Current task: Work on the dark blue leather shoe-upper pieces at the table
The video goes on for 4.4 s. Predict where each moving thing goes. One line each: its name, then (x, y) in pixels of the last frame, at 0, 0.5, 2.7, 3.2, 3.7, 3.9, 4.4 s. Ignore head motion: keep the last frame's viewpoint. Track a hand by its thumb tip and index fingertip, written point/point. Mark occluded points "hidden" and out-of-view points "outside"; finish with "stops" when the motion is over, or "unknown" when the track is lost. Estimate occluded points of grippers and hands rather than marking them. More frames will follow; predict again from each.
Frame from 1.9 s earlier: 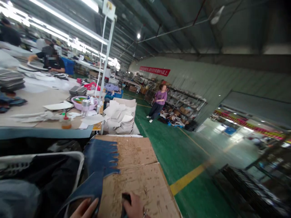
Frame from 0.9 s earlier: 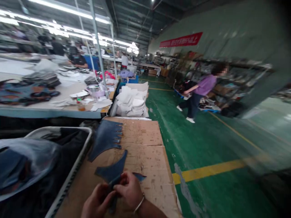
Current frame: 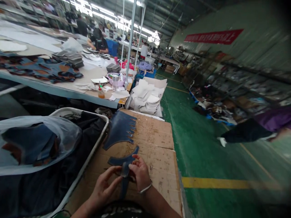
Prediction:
dark blue leather shoe-upper piece: (125, 174) (130, 170) (123, 166) (133, 172) (130, 172) (129, 175) (127, 188)
left hand: (120, 176)/(122, 170) (128, 172)/(129, 172) (119, 154)/(124, 156) (130, 178)/(130, 182) (127, 176)/(128, 177) (127, 175)/(127, 176) (128, 181)/(127, 181)
right hand: (129, 164)/(133, 156) (133, 164)/(133, 162) (137, 177)/(133, 181) (139, 158)/(136, 158) unknown

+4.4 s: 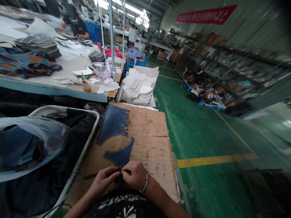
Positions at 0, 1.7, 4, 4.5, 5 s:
dark blue leather shoe-upper piece: (120, 179) (116, 175) (89, 166) (95, 176) (101, 181)
dark blue leather shoe-upper piece: (121, 156) (121, 156) (109, 147) (112, 157) (126, 167)
left hand: (121, 173)/(120, 173) (116, 168)/(115, 173) (98, 157)/(99, 154) (113, 163)/(107, 158) (123, 165)/(119, 165)
right hand: (123, 171)/(119, 176) (117, 167)/(118, 171) (113, 159)/(113, 156) (118, 169)/(118, 164) (127, 165)/(127, 163)

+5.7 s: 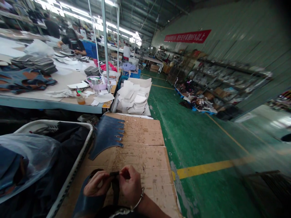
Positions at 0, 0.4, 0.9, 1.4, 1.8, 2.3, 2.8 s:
dark blue leather shoe-upper piece: (90, 200) (91, 206) (92, 203) (94, 202) (95, 203) (95, 202) hidden
dark blue leather shoe-upper piece: (115, 181) (116, 178) (115, 189) (116, 193) (117, 193) (115, 193) (116, 189)
left hand: (111, 178)/(109, 177) (110, 179)/(109, 174) (113, 181)/(115, 187) (115, 187)/(114, 192) (115, 188)/(116, 192) (114, 192)/(115, 193) unknown
right hand: (120, 177)/(120, 175) (118, 181)/(116, 173) (118, 183)/(116, 183) (119, 189)/(115, 190) (118, 188)/(116, 191) (119, 190)/(118, 194) (116, 187)/(118, 185)

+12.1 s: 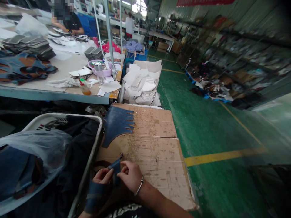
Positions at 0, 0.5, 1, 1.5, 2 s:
dark blue leather shoe-upper piece: (98, 193) (108, 194) (118, 196) (114, 202) hidden
dark blue leather shoe-upper piece: (115, 171) (131, 173) (139, 172) (136, 175) (135, 179)
right hand: (118, 174)/(119, 163) (131, 177)/(133, 159) (141, 169)/(139, 164) (135, 183)/(134, 168) (137, 184)/(131, 171)

